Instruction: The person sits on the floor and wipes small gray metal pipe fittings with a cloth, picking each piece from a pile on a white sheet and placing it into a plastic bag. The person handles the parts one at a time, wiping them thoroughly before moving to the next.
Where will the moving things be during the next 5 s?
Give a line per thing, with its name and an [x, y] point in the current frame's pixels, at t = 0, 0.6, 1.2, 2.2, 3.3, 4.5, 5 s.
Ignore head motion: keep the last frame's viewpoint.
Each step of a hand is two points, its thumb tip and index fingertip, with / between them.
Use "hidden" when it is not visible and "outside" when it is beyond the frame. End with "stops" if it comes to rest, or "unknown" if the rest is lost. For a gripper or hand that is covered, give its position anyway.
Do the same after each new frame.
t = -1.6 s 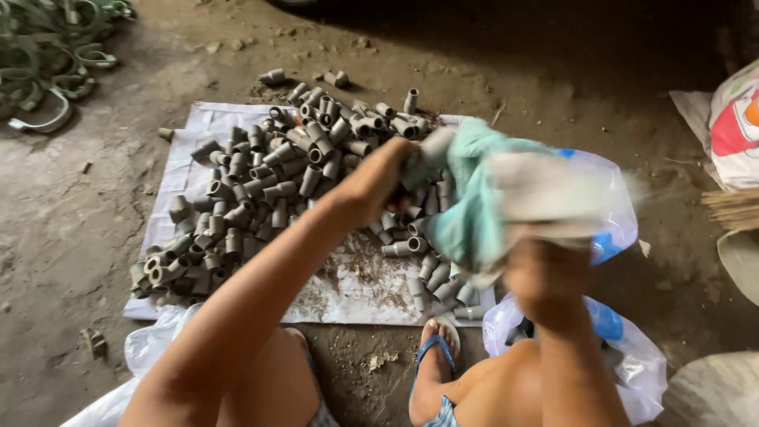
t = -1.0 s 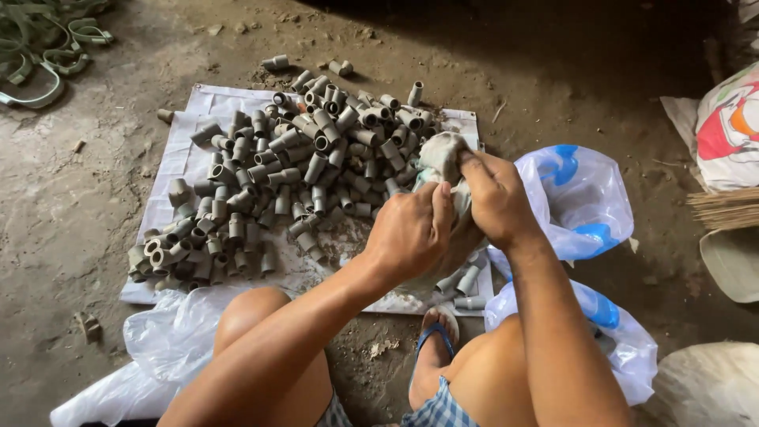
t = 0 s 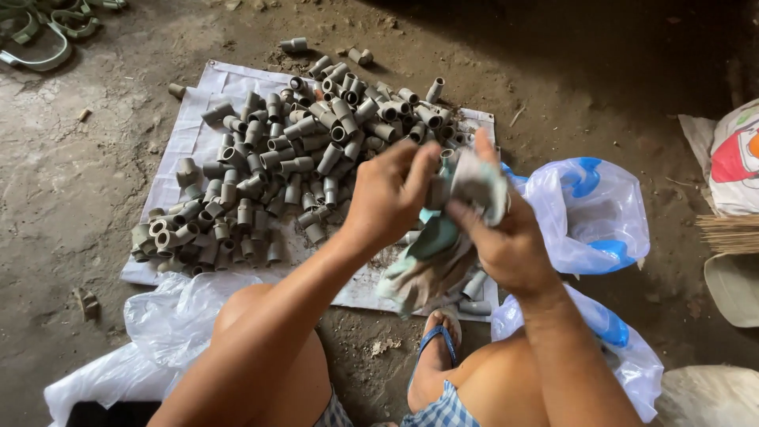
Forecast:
teal and beige cloth: [448, 231] [428, 257] [460, 178] [470, 206] [458, 218] [438, 237] [423, 238]
gray pipe fitting: [445, 190] [402, 155] hidden [459, 159] [428, 166] [437, 189] [426, 177]
left hand: [428, 146]/[425, 174] [460, 174]/[474, 125] [387, 122]/[433, 186] [431, 132]/[451, 114] [429, 151]/[423, 150] [441, 216]/[440, 167] [418, 145]/[403, 171]
right hand: [446, 211]/[476, 137] [438, 192]/[465, 129] [481, 184]/[478, 166] [485, 124]/[472, 144] [491, 158]/[485, 146] [456, 205]/[484, 139] [438, 201]/[465, 144]

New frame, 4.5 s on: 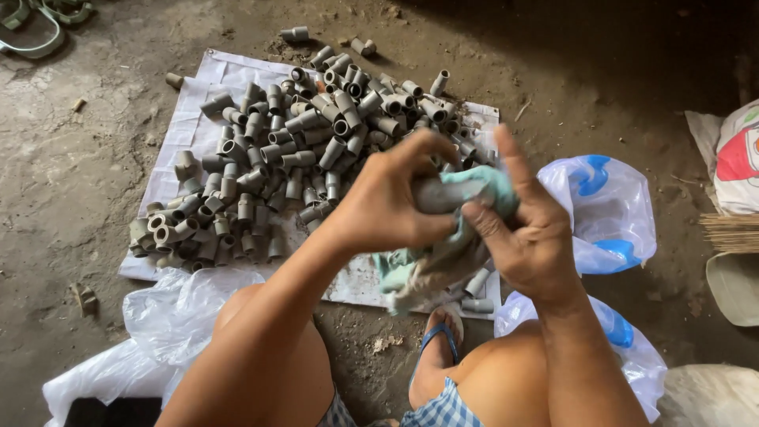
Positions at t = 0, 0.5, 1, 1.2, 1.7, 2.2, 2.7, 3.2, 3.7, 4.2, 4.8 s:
teal and beige cloth: [448, 243] [432, 243] [457, 200] [470, 191] [498, 149] [493, 185] [443, 284] [461, 288] [557, 148] [517, 172] [539, 173]
gray pipe fitting: [448, 193] [436, 180] [446, 177] [452, 181] [466, 176] [499, 242] [477, 236] [458, 230] [452, 245] [556, 309] hidden
left hand: [452, 221]/[451, 170] [430, 147]/[413, 174] [426, 162]/[434, 190] [481, 177]/[462, 172] [433, 131]/[463, 181] [501, 233]/[486, 233] [426, 215]/[439, 203] [461, 256]/[454, 254] [452, 271]/[458, 252] [558, 339]/[561, 311] [492, 288]/[488, 293]
right hand: [467, 210]/[498, 141] [449, 205]/[477, 146] [462, 181]/[443, 157] [528, 145]/[501, 149] [528, 161]/[512, 129] [561, 131]/[521, 150] [454, 237]/[462, 159] [456, 208]/[467, 183] [613, 131]/[660, 99] [537, 146]/[548, 122] [589, 168]/[609, 132]

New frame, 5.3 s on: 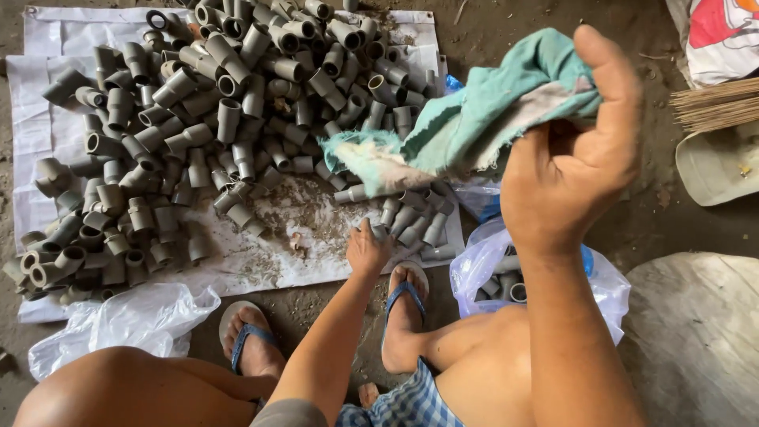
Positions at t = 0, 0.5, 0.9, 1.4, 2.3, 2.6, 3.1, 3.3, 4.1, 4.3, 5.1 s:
teal and beige cloth: [474, 119] [489, 116] [432, 135] [319, 196] [326, 234] [310, 185] [297, 207] [302, 202] [314, 197] [291, 209] [318, 193]
gray pipe fitting: [378, 232] [356, 227] [283, 91] [291, 156] [262, 164] [205, 108] [262, 177] [275, 176] [301, 136] [281, 155] [303, 151]
left hand: [389, 237]/[369, 226] [367, 234]/[354, 219] [264, 71]/[268, 90] [248, 110]/[294, 154] [279, 166]/[232, 147] [209, 64]/[252, 76] [248, 104]/[306, 157] [267, 122]/[303, 137] [272, 121]/[256, 122] [238, 92]/[260, 140] [282, 131]/[293, 158]
right hand: [547, 95]/[585, 39] [619, 95]/[686, 12] [521, 110]/[566, 3] [301, 172]/[335, 131] [324, 143]/[335, 109] [348, 100]/[342, 103] [332, 183]/[317, 53] [313, 187]/[300, 69] [314, 145]/[335, 96] [287, 176]/[296, 107] [303, 169]/[344, 109]

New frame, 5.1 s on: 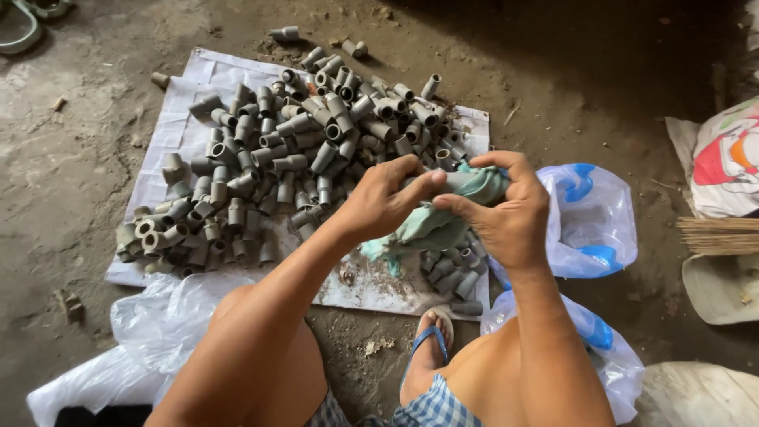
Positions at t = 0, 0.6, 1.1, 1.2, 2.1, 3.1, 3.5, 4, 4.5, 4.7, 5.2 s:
teal and beige cloth: [439, 216] [460, 162] [447, 155] [442, 153] [496, 197] [462, 223] [460, 210] [469, 204] [513, 148] [524, 178] [522, 163]
gray pipe fitting: [451, 184] hidden hidden hidden [441, 166] [471, 194] [429, 141] [434, 149] [448, 279] [514, 301] hidden
left hand: [437, 170]/[425, 190] [418, 174]/[429, 207] [405, 158]/[422, 188] [401, 157]/[419, 188] [411, 148]/[429, 181] [472, 187]/[470, 161] [445, 165]/[443, 156] [419, 150]/[440, 166] [446, 285]/[438, 277] [500, 311]/[492, 300] [488, 296]/[478, 295]
right hand: [434, 197]/[472, 166] [427, 183]/[419, 167] [416, 170]/[439, 135] [416, 169]/[435, 135] [518, 131]/[510, 120] [501, 159]/[481, 147] [487, 171]/[471, 146] [511, 163]/[501, 140] [512, 145]/[511, 123] [497, 151]/[502, 129] [521, 162]/[529, 142]

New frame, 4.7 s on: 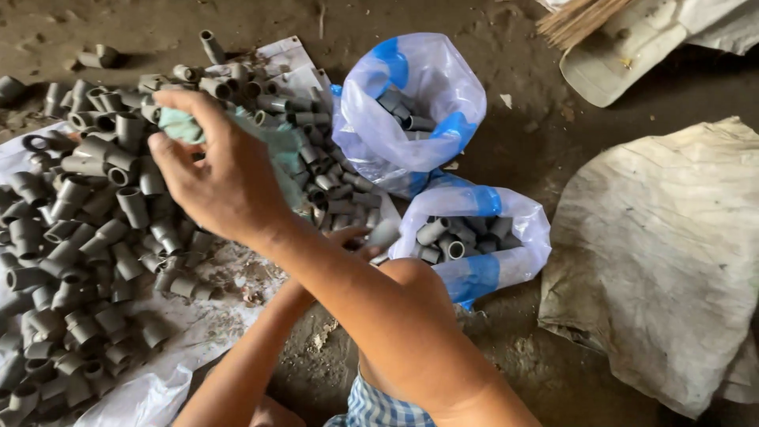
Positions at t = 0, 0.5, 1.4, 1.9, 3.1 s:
teal and beige cloth: [243, 136] [216, 126] [280, 97] [268, 97] [186, 235]
gray pipe fitting: hidden hidden [331, 251] [336, 256] [166, 193]
left hand: [371, 256]/[363, 247] [370, 237]/[364, 240] [355, 249]/[338, 253] [344, 246]/[346, 253] [141, 181]/[163, 172]
right hand: [161, 136]/[161, 99] [211, 126]/[199, 96] [317, 60]/[311, 7] [290, 66]/[290, 16] [200, 182]/[132, 141]

